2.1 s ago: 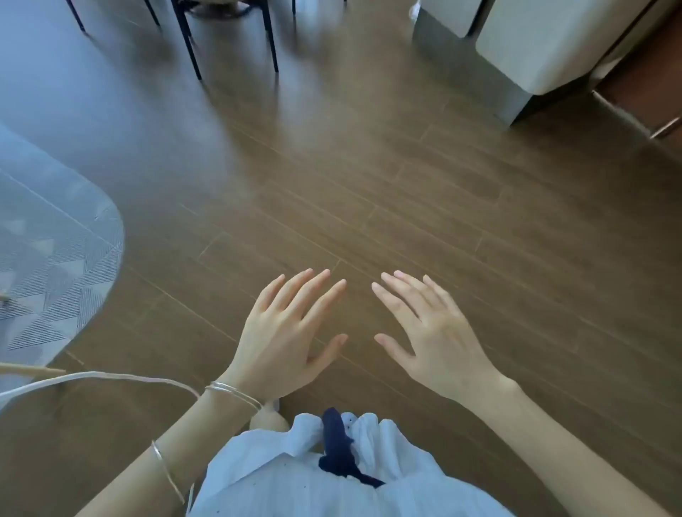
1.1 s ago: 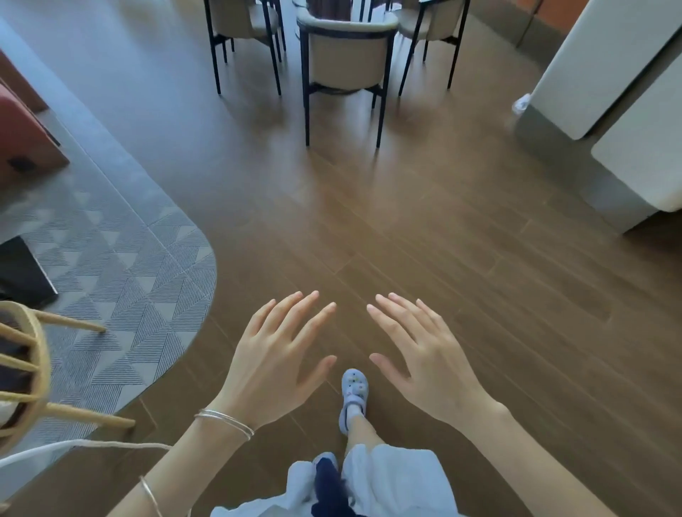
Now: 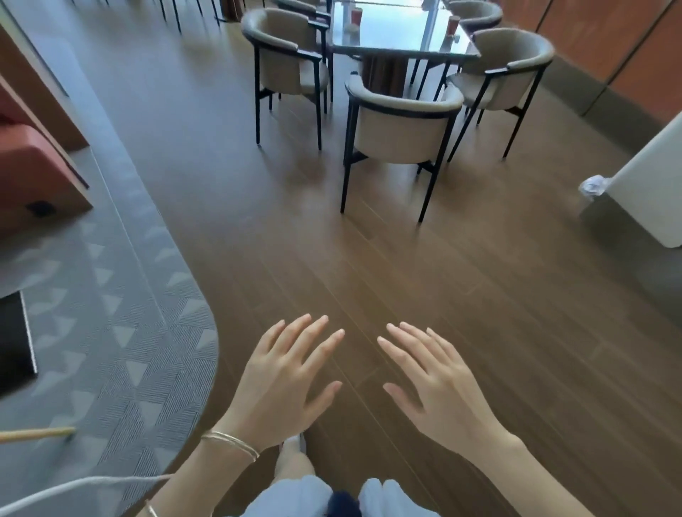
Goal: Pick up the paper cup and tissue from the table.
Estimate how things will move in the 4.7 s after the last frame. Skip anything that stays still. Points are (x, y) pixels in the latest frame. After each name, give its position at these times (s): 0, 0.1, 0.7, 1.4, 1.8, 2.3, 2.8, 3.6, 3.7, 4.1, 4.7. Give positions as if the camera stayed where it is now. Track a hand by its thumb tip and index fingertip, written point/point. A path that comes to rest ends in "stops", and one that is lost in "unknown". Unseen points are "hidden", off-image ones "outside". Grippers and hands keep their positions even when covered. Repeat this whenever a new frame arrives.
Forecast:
left hand: (337, 382)/(338, 335) (320, 335)/(322, 295) (273, 171)/(276, 150) (298, 73)/(298, 61) (296, 62)/(298, 52) (286, 14)/(290, 7) (301, 8)/(304, 4) outside outside outside outside
right hand: (386, 380)/(381, 338) (363, 341)/(362, 304) (306, 178)/(309, 154) (324, 76)/(324, 58) (319, 73)/(320, 57) (309, 23)/(313, 11) (321, 19)/(323, 8) outside outside outside outside

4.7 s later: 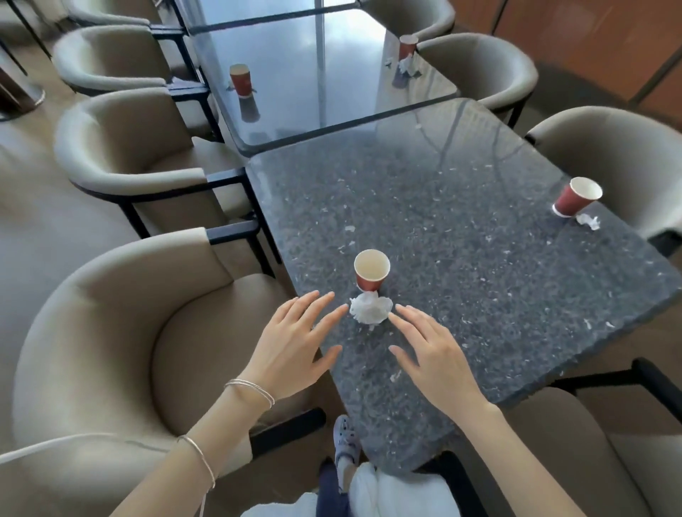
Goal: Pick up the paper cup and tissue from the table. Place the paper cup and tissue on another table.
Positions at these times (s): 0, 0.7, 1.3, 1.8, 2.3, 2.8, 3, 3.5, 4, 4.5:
red paper cup: (371, 270) (371, 270) (351, 287) (347, 305) (275, 366) outside outside outside outside outside
crumpled white tissue: (370, 308) (370, 308) (376, 309) (372, 318) (323, 348) outside outside outside outside outside
left hand: (339, 346)/(340, 308) (376, 286)/(380, 254) (349, 303)/(356, 267) (347, 318)/(349, 281) (287, 391)/(272, 337) outside outside outside outside outside
right hand: (394, 348)/(394, 316) (372, 321)/(371, 300) (387, 315)/(383, 297) (381, 326)/(374, 318) (324, 358)/(315, 337) outside outside outside outside outside

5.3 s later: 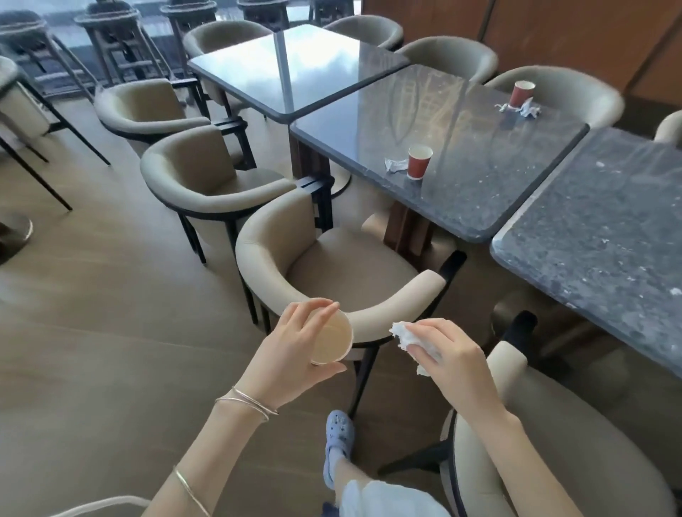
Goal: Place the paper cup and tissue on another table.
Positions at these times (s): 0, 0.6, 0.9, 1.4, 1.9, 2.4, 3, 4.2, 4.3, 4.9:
red paper cup: (330, 338) (338, 200) (338, 167) (348, 144) (358, 146) (352, 145) (380, 140) (433, 130) (433, 130) (419, 165)
crumpled white tissue: (412, 340) (400, 211) (389, 175) (380, 157) (387, 177) (393, 179) (401, 182) (437, 192) stops
crumpled white tissue: (396, 165) (396, 165) (396, 165) (396, 165) (396, 165) (391, 165) (402, 185) (437, 195) stops
left hand: (344, 366)/(338, 303) (345, 219)/(347, 179) (341, 183)/(348, 151) (348, 156)/(358, 132) (357, 156)/(367, 135) (351, 157)/(360, 135) (382, 150)/(392, 128) (435, 141)/(441, 118) (434, 143)/(440, 118) (418, 175)/(426, 155)
right hand: (410, 347)/(409, 328) (398, 218)/(399, 204) (390, 180)/(388, 168) (380, 160)/(382, 155) (388, 175)/(388, 173) (387, 166)/(389, 162) (401, 190)/(399, 182) (439, 200)/(438, 191) (440, 199)/(438, 189) (431, 203)/(435, 194)

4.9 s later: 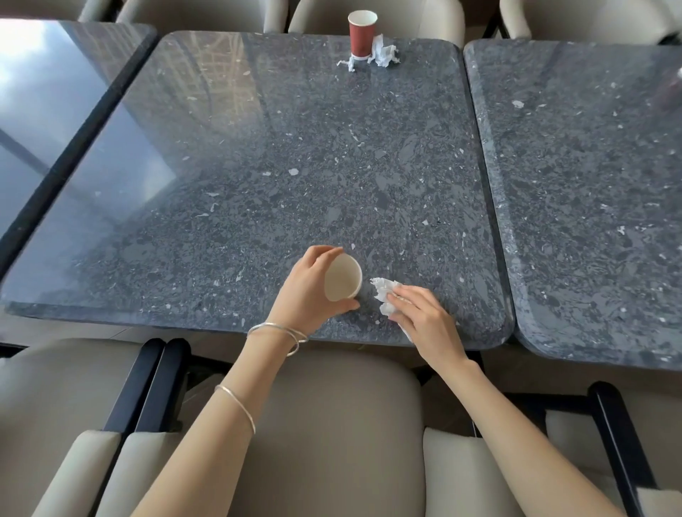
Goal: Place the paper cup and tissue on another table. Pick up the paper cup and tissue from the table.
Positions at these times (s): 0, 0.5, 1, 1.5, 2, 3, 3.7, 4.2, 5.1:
red paper cup: (342, 278) (343, 388) outside hidden hidden hidden hidden hidden outside
crumpled white tissue: (387, 295) (439, 385) hidden hidden hidden hidden hidden hidden outside
crumpled white tissue: (387, 295) (438, 381) outside hidden hidden hidden hidden hidden outside
left hand: (357, 304)/(340, 249) (362, 427)/(350, 342) unknown
right hand: (395, 318)/(392, 299) (449, 394)/(443, 384) unknown

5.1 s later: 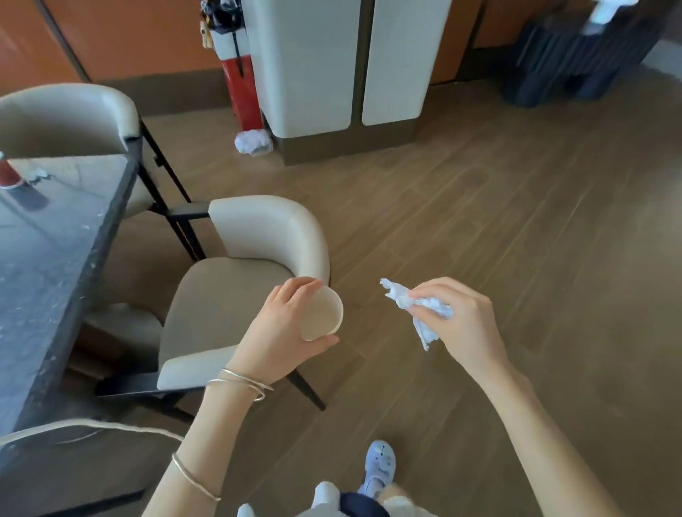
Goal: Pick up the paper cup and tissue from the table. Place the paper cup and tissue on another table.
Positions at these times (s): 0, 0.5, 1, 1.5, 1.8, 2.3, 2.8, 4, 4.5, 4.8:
red paper cup: (321, 313) (368, 217) (350, 119) (322, 93) (305, 71) (242, 69) (159, 64) (43, 144) (39, 159) (41, 159)
crumpled white tissue: (417, 306) (430, 201) (392, 95) (352, 74) (327, 45) (257, 45) (166, 42) (26, 145) (39, 175) (40, 170)
crumpled white tissue: (417, 306) (430, 201) (392, 95) (352, 74) (327, 45) (257, 45) (166, 42) (26, 145) (39, 175) (40, 170)
left hand: (337, 338)/(326, 279) (383, 231)/(364, 194) (365, 129)/(345, 101) (336, 99)/(314, 79) (318, 76)/(293, 59) (257, 73)/(228, 60) (175, 67)/(140, 55) (57, 139)/(19, 145) (55, 153)/(19, 160) (56, 154)/(19, 161)
right hand: (409, 306)/(409, 302) (424, 203)/(426, 199) (386, 97)/(387, 94) (348, 76)/(349, 75) (325, 48)/(324, 45) (256, 47)/(255, 46) (165, 44)/(162, 41) (27, 146)/(21, 144) (39, 176)/(35, 174) (43, 165)/(31, 172)

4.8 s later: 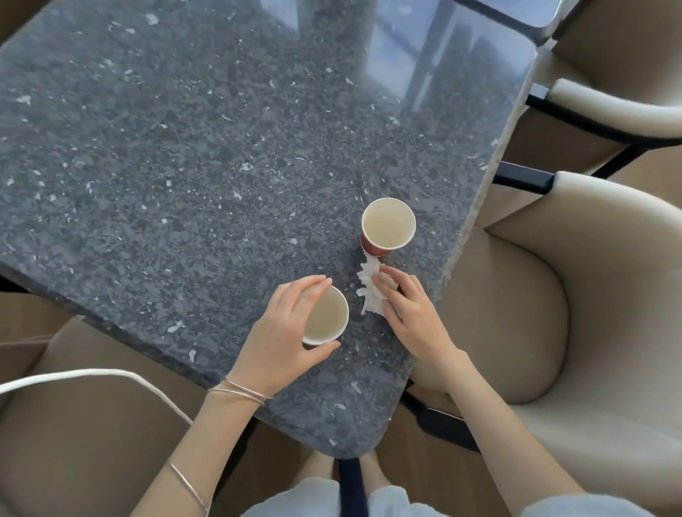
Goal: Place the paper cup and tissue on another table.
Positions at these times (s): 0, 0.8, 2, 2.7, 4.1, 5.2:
red paper cup: (325, 314) (357, 251) (454, 273) outside outside outside
crumpled white tissue: (373, 290) (393, 296) (565, 313) outside outside outside
crumpled white tissue: (373, 290) (393, 296) (565, 313) outside outside outside
left hand: (338, 343)/(330, 279) (379, 288)/(362, 200) (459, 304)/(476, 238) outside outside outside
right hand: (384, 297)/(374, 276) (396, 310)/(394, 283) (548, 315)/(571, 294) outside outside outside

